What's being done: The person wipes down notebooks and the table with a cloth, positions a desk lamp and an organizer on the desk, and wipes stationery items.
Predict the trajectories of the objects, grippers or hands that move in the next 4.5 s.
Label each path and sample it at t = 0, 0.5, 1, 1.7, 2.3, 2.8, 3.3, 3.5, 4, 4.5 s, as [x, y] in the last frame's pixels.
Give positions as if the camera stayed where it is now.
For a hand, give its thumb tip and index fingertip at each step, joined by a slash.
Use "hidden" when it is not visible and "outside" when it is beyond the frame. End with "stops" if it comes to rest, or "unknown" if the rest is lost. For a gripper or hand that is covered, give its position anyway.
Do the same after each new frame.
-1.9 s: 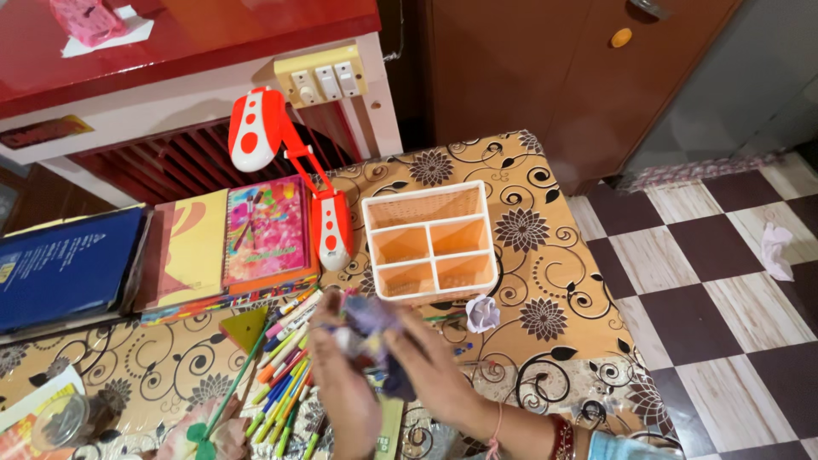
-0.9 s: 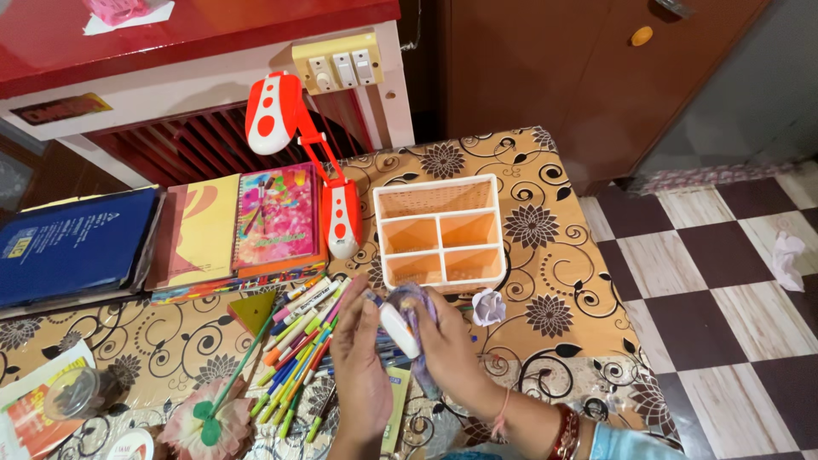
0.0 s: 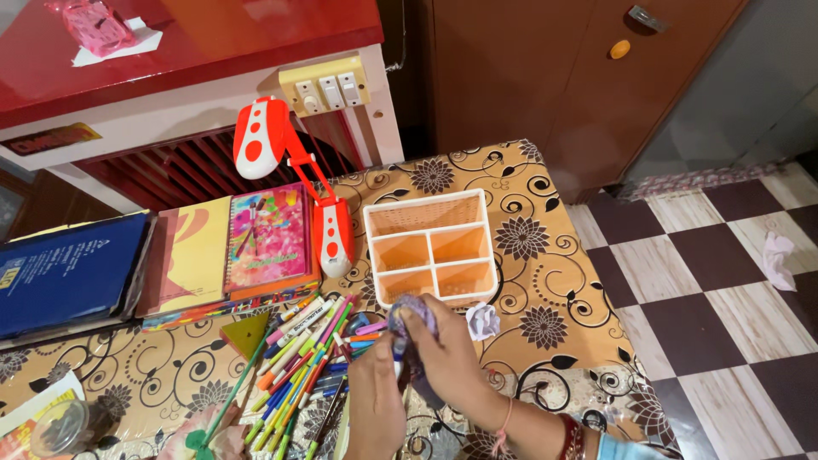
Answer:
purple patterned cloth: [413, 327] [396, 344] [423, 318] [400, 368] [403, 372] [403, 377] [400, 351] [402, 359] [399, 349] [399, 350]
left hand: [380, 345]/[405, 342] [354, 351]/[360, 320] [356, 320]/[375, 317] [341, 328]/[365, 293] [340, 334]/[364, 312] [340, 328]/[375, 310] [352, 325]/[363, 300] [347, 328]/[365, 300] [361, 327]/[369, 298] [366, 325]/[370, 299]
right hand: [407, 318]/[406, 321] [386, 347]/[379, 318] [409, 322]/[410, 294] [380, 350]/[381, 333] [381, 336]/[380, 319] [381, 338]/[380, 329] [375, 351]/[379, 320] [373, 355]/[371, 327] [380, 349]/[376, 317] [381, 350]/[378, 325]

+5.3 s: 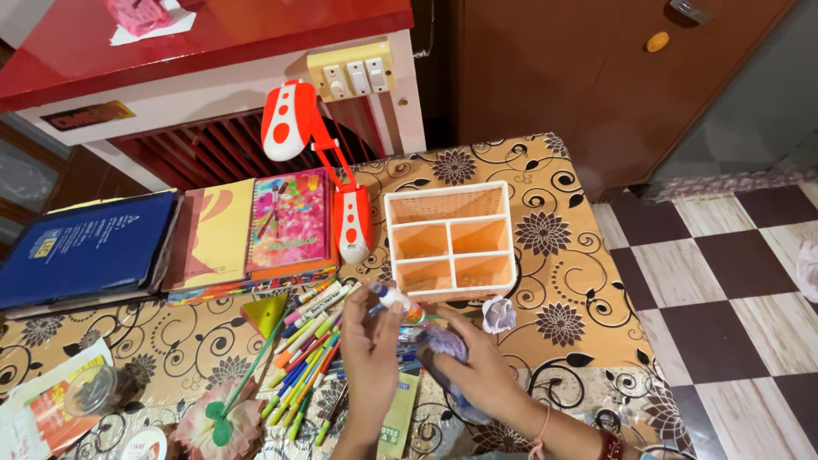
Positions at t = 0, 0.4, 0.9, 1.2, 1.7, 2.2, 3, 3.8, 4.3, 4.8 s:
purple patterned cloth: [445, 358] [450, 351] [452, 349] [446, 354] [444, 352] [440, 347] [421, 360] [384, 375] [384, 379] [365, 348]
small white glue bottle with blue cap: [399, 303] [430, 273] [430, 278] [416, 289] [405, 285] stops
white marker with orange cap: [295, 346] [295, 346] [295, 346] [295, 346] [295, 346] [295, 346] [295, 346] [297, 343] [297, 342] [327, 356]
left hand: [397, 308]/[378, 284] [429, 272]/[425, 252] [426, 272]/[421, 260] [408, 283]/[402, 274] [403, 284]/[397, 274] [397, 282]/[384, 270] [320, 362]/[313, 349] [288, 362]/[282, 355] [292, 356]/[278, 353] [322, 361]/[317, 350]
right hand: [436, 354]/[430, 311] [430, 348]/[449, 276] [431, 339]/[446, 275] [418, 339]/[422, 282] [414, 336]/[416, 284] [416, 336]/[414, 277] [391, 351]/[392, 300] [405, 389]/[366, 363] [402, 396]/[369, 364] [365, 348]/[362, 314]

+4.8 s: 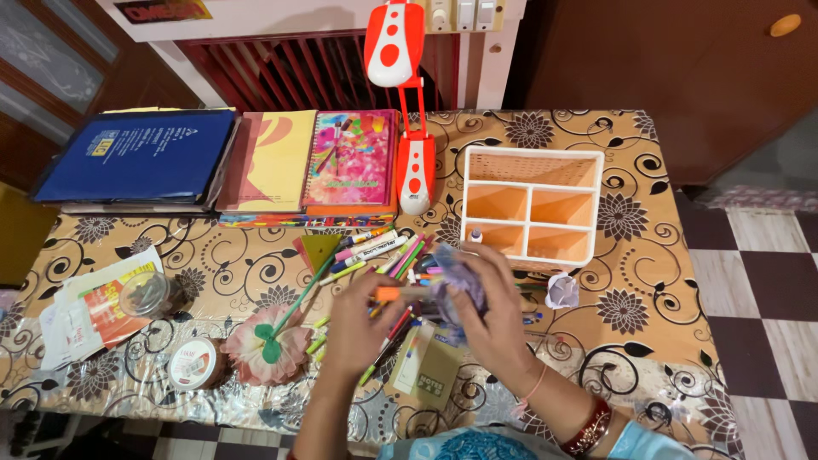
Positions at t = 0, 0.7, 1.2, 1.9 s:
purple patterned cloth: [458, 291] [476, 299] [513, 286] [507, 287]
white marker with orange cap: [406, 294] [448, 277] [447, 270] [471, 275]
left hand: [403, 298]/[397, 286] [451, 284]/[455, 267] [443, 271]/[441, 234] [470, 282]/[462, 248]
right hand: [456, 291]/[459, 256] [472, 310]/[475, 272] [510, 290]/[519, 256] [528, 249]/[507, 243]

